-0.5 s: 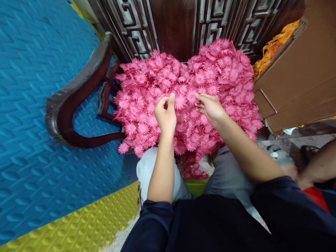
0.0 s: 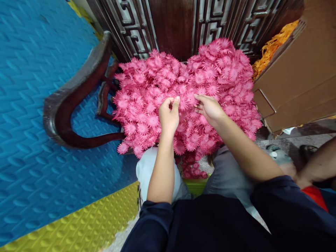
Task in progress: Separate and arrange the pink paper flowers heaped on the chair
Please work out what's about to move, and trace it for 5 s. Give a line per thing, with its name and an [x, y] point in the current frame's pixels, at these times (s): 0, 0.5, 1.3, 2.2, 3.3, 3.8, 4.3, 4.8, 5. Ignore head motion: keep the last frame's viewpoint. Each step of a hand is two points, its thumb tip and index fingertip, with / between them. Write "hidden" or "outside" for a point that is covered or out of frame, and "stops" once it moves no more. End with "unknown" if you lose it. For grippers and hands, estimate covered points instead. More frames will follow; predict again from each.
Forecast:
small stack of pink paper flowers: [192, 98] [193, 96] [186, 101] [187, 100] [184, 98] [182, 97] [187, 99] [184, 101] [184, 102]
left hand: [180, 95]/[177, 109] [171, 93]/[162, 89] [183, 99]/[184, 105] [185, 100]/[185, 101] [179, 96]/[180, 99] [174, 96]/[175, 100] [186, 98]/[187, 101] [182, 100]/[182, 104] [181, 98]/[181, 103]
right hand: [194, 96]/[196, 100] [196, 94]/[198, 97] [185, 97]/[186, 101] [186, 97]/[187, 99] [190, 93]/[189, 100] [184, 97]/[187, 101] [186, 98]/[187, 100] [182, 102]/[184, 105] [183, 101]/[185, 104]

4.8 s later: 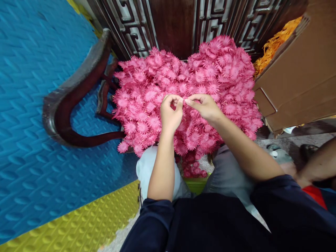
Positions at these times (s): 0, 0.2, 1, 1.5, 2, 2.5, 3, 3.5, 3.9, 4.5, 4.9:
small stack of pink paper flowers: [184, 100] [184, 101] [185, 101] [185, 95] [190, 92] [181, 97] [184, 98] [185, 98] [186, 98] [186, 98] [187, 95]
left hand: [182, 99]/[182, 103] [182, 97]/[182, 102] [186, 97]/[185, 104] [172, 90]/[171, 102] [170, 89]/[169, 103] [180, 93]/[179, 102] [181, 95]/[182, 104] [186, 98]/[186, 99] [185, 99]/[184, 101] [161, 95]/[160, 96] [186, 99]/[182, 97]
right hand: [182, 101]/[184, 104] [183, 100]/[185, 103] [183, 104]/[186, 104] [186, 96]/[191, 101] [191, 95]/[194, 94] [182, 99]/[183, 97] [184, 98]/[184, 100] [184, 98]/[186, 99] [185, 96]/[187, 100] [190, 93]/[190, 98] [188, 95]/[189, 97]

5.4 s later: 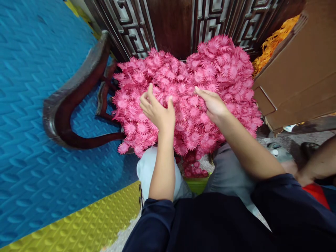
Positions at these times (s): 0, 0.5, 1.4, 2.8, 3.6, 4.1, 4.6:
small stack of pink paper flowers: [193, 92] [191, 93] [199, 89] hidden hidden hidden hidden
bunch of pink paper flowers: hidden hidden [199, 128] outside [212, 41] hidden hidden
left hand: [172, 97]/[159, 89] [181, 99]/[181, 102] [214, 141]/[205, 129] outside [178, 124]/[171, 100] unknown
right hand: [193, 88]/[193, 91] [192, 87]/[193, 92] [201, 86]/[204, 87] [237, 74]/[240, 77] [228, 84]/[231, 84] stops

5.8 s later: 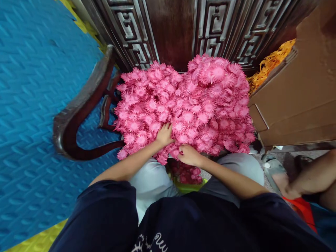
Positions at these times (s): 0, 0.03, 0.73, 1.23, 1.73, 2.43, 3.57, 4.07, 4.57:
bunch of pink paper flowers: [171, 125] [171, 123] [150, 40] [234, 14] [219, 65] [219, 65] [219, 65] [219, 65] hidden
bunch of pink paper flowers: hidden hidden hidden hidden hidden [132, 107] [133, 70] [178, 65] [216, 61]
left hand: [175, 140]/[174, 125] [174, 139]/[174, 126] [160, 79]/[156, 64] [225, 46]/[224, 21] [208, 61]/[200, 38] [148, 117]/[122, 101] [139, 89]/[137, 75] unknown
right hand: [178, 154]/[180, 155] [178, 153]/[180, 154] [178, 152]/[178, 149] [174, 158]/[175, 158] [177, 152]/[177, 152] [176, 156]/[178, 155] [176, 155]/[177, 155] [174, 161]/[174, 160] [176, 154]/[178, 154]

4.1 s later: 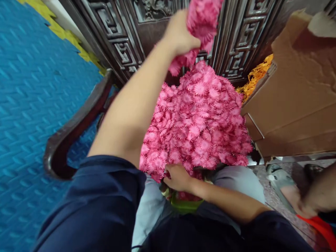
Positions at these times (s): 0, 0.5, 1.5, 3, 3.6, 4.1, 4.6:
bunch of pink paper flowers: [164, 84] [201, 78] stops
right hand: [165, 177]/[167, 176] [167, 171]/[169, 170] [179, 144]/[184, 145] [176, 145]/[172, 144] [172, 148]/[172, 147] [173, 150]/[177, 143] [172, 153]/[177, 150]

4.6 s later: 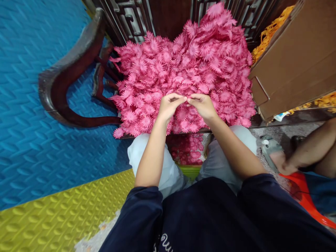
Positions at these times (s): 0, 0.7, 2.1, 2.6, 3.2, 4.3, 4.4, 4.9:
small stack of pink paper flowers: [187, 99] [189, 93] [184, 94] [185, 96] [184, 96] [180, 88] [180, 87] [183, 93]
left hand: [186, 100]/[184, 99] [182, 94]/[181, 97] [183, 95]/[176, 86] [183, 98]/[184, 97] [180, 96]/[181, 96] [181, 91]/[171, 95] [180, 91]/[170, 94] [179, 90]/[177, 85]
right hand: [184, 99]/[187, 100] [195, 88]/[196, 93] [186, 97]/[187, 96] [188, 95]/[186, 96] [189, 95]/[188, 95] [205, 88]/[205, 92] [204, 87]/[204, 92] [192, 92]/[191, 95]

